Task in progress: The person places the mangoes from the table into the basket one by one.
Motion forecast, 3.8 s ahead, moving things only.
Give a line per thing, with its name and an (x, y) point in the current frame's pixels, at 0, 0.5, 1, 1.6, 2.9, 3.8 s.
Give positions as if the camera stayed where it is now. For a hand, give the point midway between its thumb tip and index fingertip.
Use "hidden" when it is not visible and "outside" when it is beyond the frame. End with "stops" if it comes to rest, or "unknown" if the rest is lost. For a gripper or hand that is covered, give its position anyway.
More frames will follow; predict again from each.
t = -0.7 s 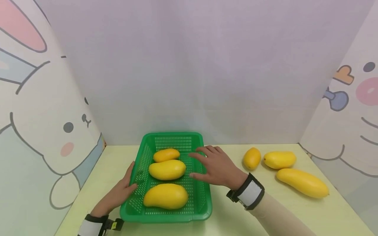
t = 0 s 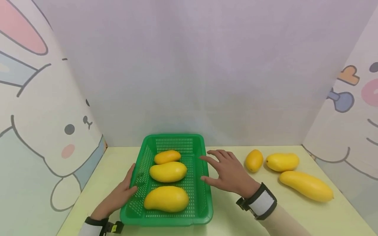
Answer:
right hand: (204, 168) (213, 164) (220, 162) (229, 160) (239, 158) (245, 156)

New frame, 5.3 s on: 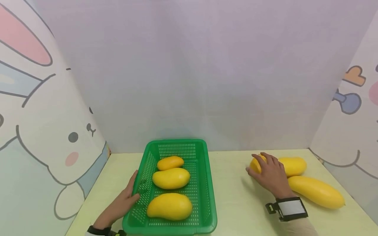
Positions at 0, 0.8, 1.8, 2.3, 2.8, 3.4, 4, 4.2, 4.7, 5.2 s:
small orange-yellow mango: (259, 165) (259, 165) (257, 165) (258, 162) (256, 161) (255, 161) (255, 160) (255, 161) (254, 160) (251, 157)

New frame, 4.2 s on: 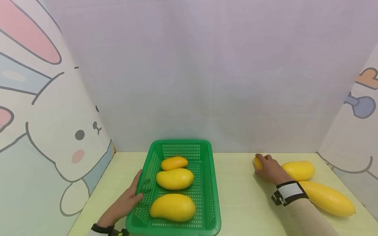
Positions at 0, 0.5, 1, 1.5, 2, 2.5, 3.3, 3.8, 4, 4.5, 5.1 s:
small orange-yellow mango: (261, 164) (260, 164) (258, 160) (252, 155) (244, 153) (236, 154) (218, 155) (205, 159) (201, 160) (191, 162) (183, 161)
right hand: (257, 162) (257, 162) (254, 158) (249, 154) (239, 151) (232, 153) (215, 154) (202, 158) (198, 160) (189, 164) (180, 164)

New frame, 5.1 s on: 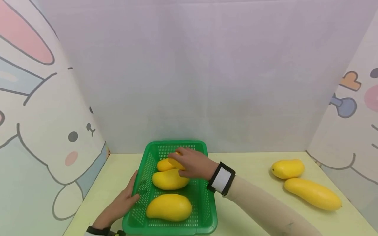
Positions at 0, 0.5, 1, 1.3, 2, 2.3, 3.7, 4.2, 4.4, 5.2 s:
small orange-yellow mango: (179, 161) (173, 161) (168, 163) (165, 164) (163, 165) stops
right hand: (177, 164) (171, 164) (165, 165) (161, 166) (159, 168) (158, 168) (155, 168) stops

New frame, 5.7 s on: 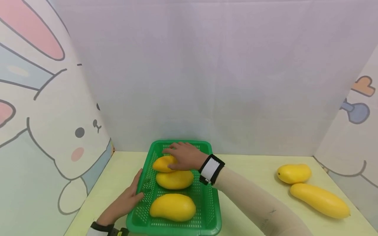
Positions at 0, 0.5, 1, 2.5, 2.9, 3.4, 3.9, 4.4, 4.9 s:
right hand: (168, 160) (175, 158) (181, 156) (216, 160) (225, 163) (234, 168) (239, 172) (241, 173) (257, 167)

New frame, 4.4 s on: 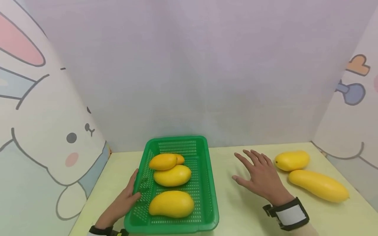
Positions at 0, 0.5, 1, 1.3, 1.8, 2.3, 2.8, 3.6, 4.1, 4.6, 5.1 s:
right hand: (237, 165) (253, 159) (286, 153) (300, 156) (305, 157) (309, 159) (310, 162) (307, 168) (306, 173) (306, 176) (307, 177)

